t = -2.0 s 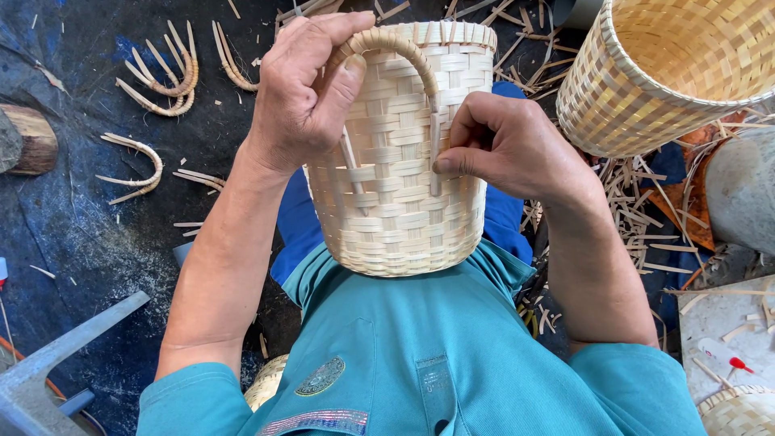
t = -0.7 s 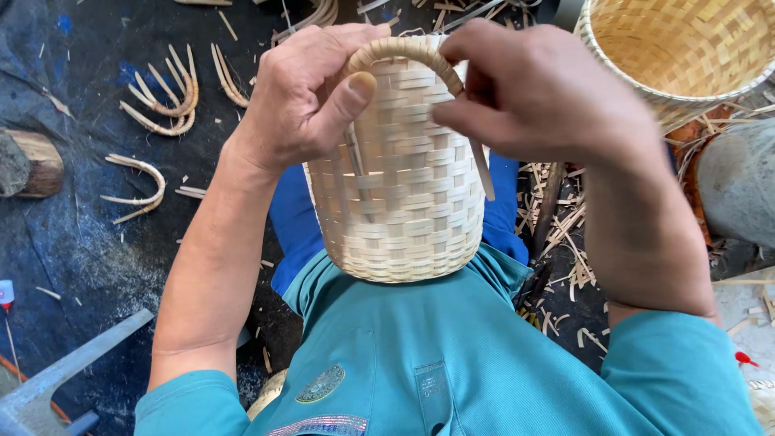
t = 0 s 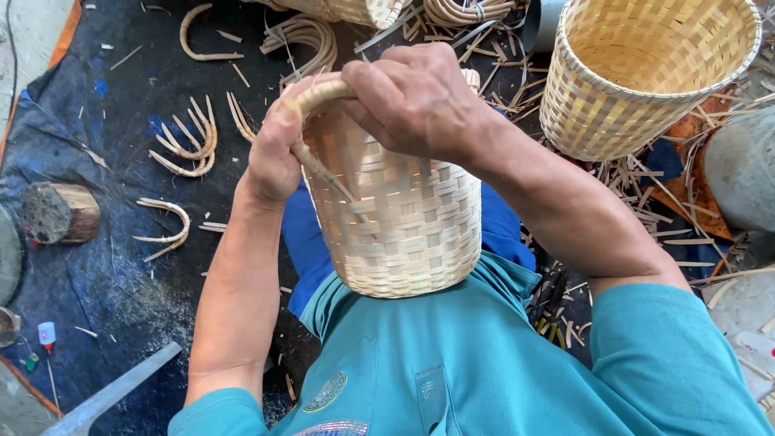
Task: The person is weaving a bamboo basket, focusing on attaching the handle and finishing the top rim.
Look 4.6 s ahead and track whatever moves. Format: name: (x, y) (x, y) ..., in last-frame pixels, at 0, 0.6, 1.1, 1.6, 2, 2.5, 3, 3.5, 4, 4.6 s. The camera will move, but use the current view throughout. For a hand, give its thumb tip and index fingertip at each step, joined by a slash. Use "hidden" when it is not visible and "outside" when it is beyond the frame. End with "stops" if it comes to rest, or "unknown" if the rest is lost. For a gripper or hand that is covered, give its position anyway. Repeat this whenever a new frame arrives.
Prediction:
pale woven bamboo basket: (395, 188) (400, 190) (410, 186) (416, 186) (416, 184) (404, 179) (399, 183) (404, 178) stops
U-shaped wrapped rattan handle: (327, 90) (332, 108) (349, 101) (349, 107) (354, 114) (333, 82) (329, 82) (318, 81) (320, 84) (313, 80)
left hand: (291, 114)/(349, 85) (291, 134)/(364, 94) (315, 127)/(375, 89) (308, 130)/(380, 89) (313, 135)/(384, 92) (297, 105)/(355, 83) (371, 153)/(344, 133) (424, 190)/(412, 163) (431, 185)/(413, 155) (423, 187)/(408, 162)
right hand: (344, 104)/(353, 75) (347, 113)/(356, 88) (365, 104)/(370, 79) (367, 112)/(370, 85) (374, 110)/(375, 84) (360, 97)/(363, 77) (341, 97)/(379, 83) (332, 95)/(369, 83) (332, 98)/(368, 84) (324, 98)/(362, 81)

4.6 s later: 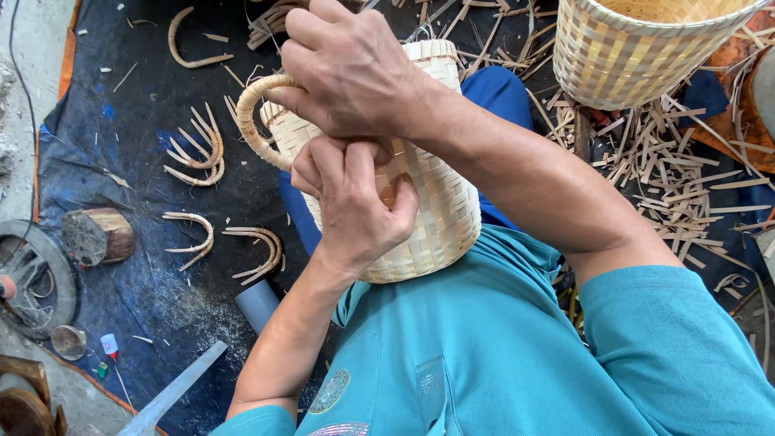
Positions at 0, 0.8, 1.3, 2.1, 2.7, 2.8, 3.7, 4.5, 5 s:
pale woven bamboo basket: (381, 167) (379, 163) (382, 160) (370, 165) (376, 166) (375, 163) (381, 150) stops
U-shaped wrapped rattan handle: (266, 84) (267, 84) (258, 99) (290, 81) (314, 69) (308, 64) (300, 66) stops
left hand: (403, 178)/(381, 155) (408, 180)/(388, 157) (408, 180)/(385, 157) (250, 111)/(266, 50) (299, 93)/(294, 63) (324, 128)/(285, 117) (434, 193)/(399, 175) (429, 188)/(398, 172) (428, 189)/(393, 172)
right hand: (282, 100)/(319, 74) (299, 93)/(323, 73) (285, 109)/(319, 85) (319, 96)/(353, 89) (344, 82)/(372, 82) (333, 81)/(367, 78) (332, 79)/(358, 74) (329, 80)/(350, 73) (340, 80)/(351, 81)

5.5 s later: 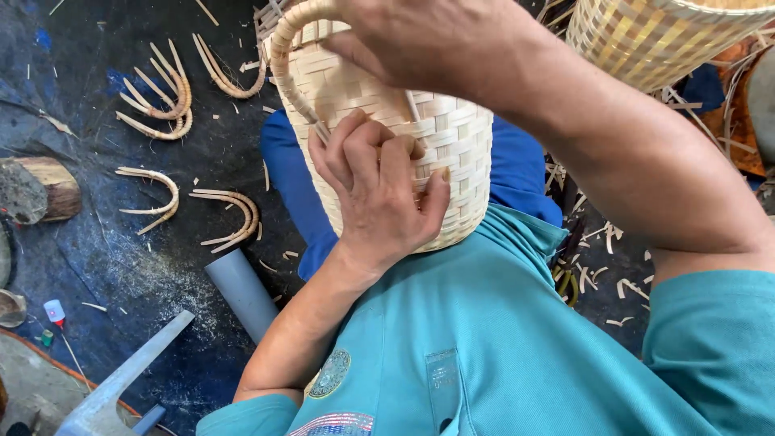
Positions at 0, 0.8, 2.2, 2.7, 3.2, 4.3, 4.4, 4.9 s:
pale woven bamboo basket: (390, 127) (396, 127) (391, 135) (391, 141) (379, 148) (428, 131) (451, 125) (434, 122)
U-shaped wrapped rattan handle: (309, 11) (317, 13) (333, 24) (332, 27) (336, 40) (288, 213) (289, 207) (309, 185)
left hand: (444, 169)/(413, 146) (446, 172)/(415, 148) (416, 159)/(374, 135) (279, 19)/(335, 3) (287, 33)/(321, 35) (287, 253)/(268, 144) (344, 266)/(272, 163) (385, 237)/(332, 216)
right hand: (339, 45)/(358, 28) (336, 45)/(378, 25) (384, 53)/(390, 33) (360, 46)/(379, 25) (399, 53)/(420, 40) (466, 40)/(451, 19) (461, 43)/(448, 21) (455, 35)/(445, 18)

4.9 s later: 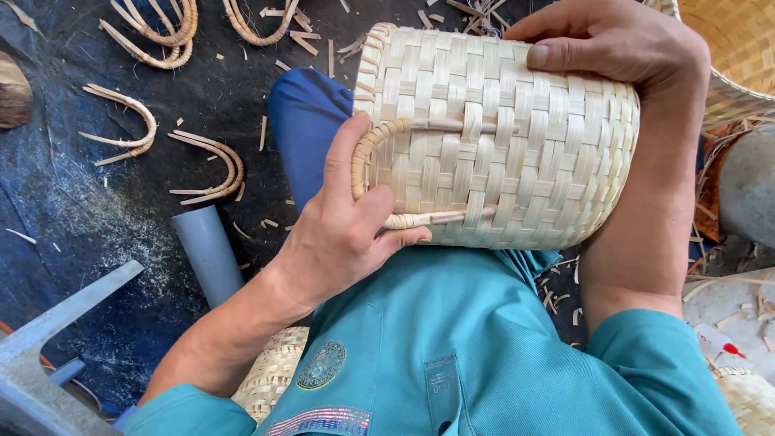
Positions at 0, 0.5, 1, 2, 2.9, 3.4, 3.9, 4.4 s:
pale woven bamboo basket: (494, 139) (489, 143) (487, 139) (441, 116) (432, 96) (432, 93) (434, 95) (477, 93)
U-shaped wrapped rattan handle: (360, 167) (348, 160) (362, 200) (305, 181) (318, 140) (316, 132) (320, 131) (386, 164)
left hand: (424, 239)/(377, 206) (415, 233)/(371, 207) (408, 273)/(331, 135) (331, 203)/(306, 122) (401, 193)/(298, 106) (401, 187)/(303, 112) (305, 189)/(285, 96) (291, 140)/(373, 91)
right hand: (530, 62)/(515, 42) (528, 72)/(515, 45) (544, 90)/(521, 43) (592, 7)/(534, 15) (549, 131)/(516, 123) (549, 143)/(517, 133) (548, 152)/(517, 140) (526, 99)/(491, 90)

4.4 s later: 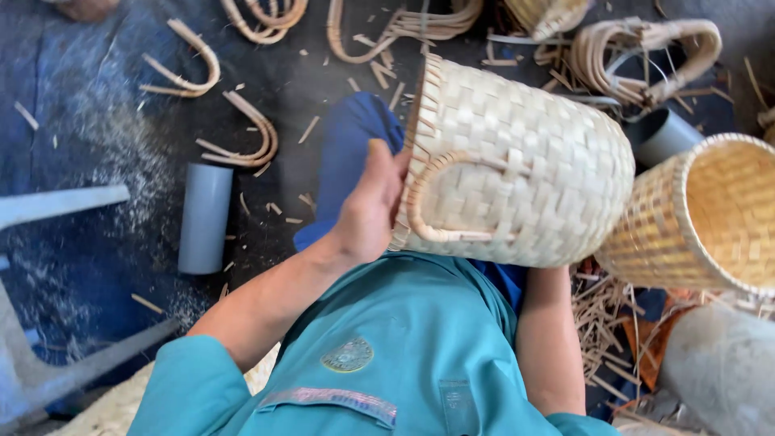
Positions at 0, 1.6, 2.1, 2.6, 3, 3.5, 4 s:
pale woven bamboo basket: (511, 167) (595, 204) (745, 303) outside outside outside outside
right hand: (539, 189)/(511, 172) (500, 219)/(471, 198) (559, 247)/(533, 216) (586, 373)/(584, 335) outside outside outside

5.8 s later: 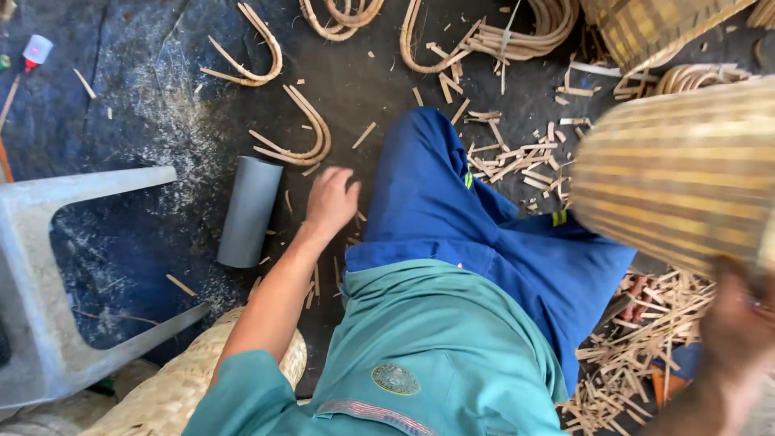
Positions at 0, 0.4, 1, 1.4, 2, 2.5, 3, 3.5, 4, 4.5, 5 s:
yellowish checkered woven bamboo basket: hidden (536, 155) (589, 120) (750, 209) (668, 231) (579, 243) (559, 264) (526, 281) (581, 261) (537, 229) (551, 244)
U-shaped rattan handle with pointed ends: (421, 68) (376, 94) (389, 145) (588, 239) (591, 348) (656, 277) (607, 235) (606, 259) (759, 308) outside outside
U-shaped rattan handle with pointed ends: (425, 65) (382, 94) (398, 149) (586, 239) (568, 337) hidden hidden hidden (629, 376) stops
left hand: (357, 182)/(349, 169) (364, 102)/(373, 89) (403, 147)/(403, 142) (557, 256)/(569, 220) (535, 172)/(535, 160) (453, 168)/(462, 165) (422, 161)/(430, 135) (494, 134)/(472, 133) (541, 160)/(523, 143) (492, 114)/(498, 122) (530, 133)/(521, 131)

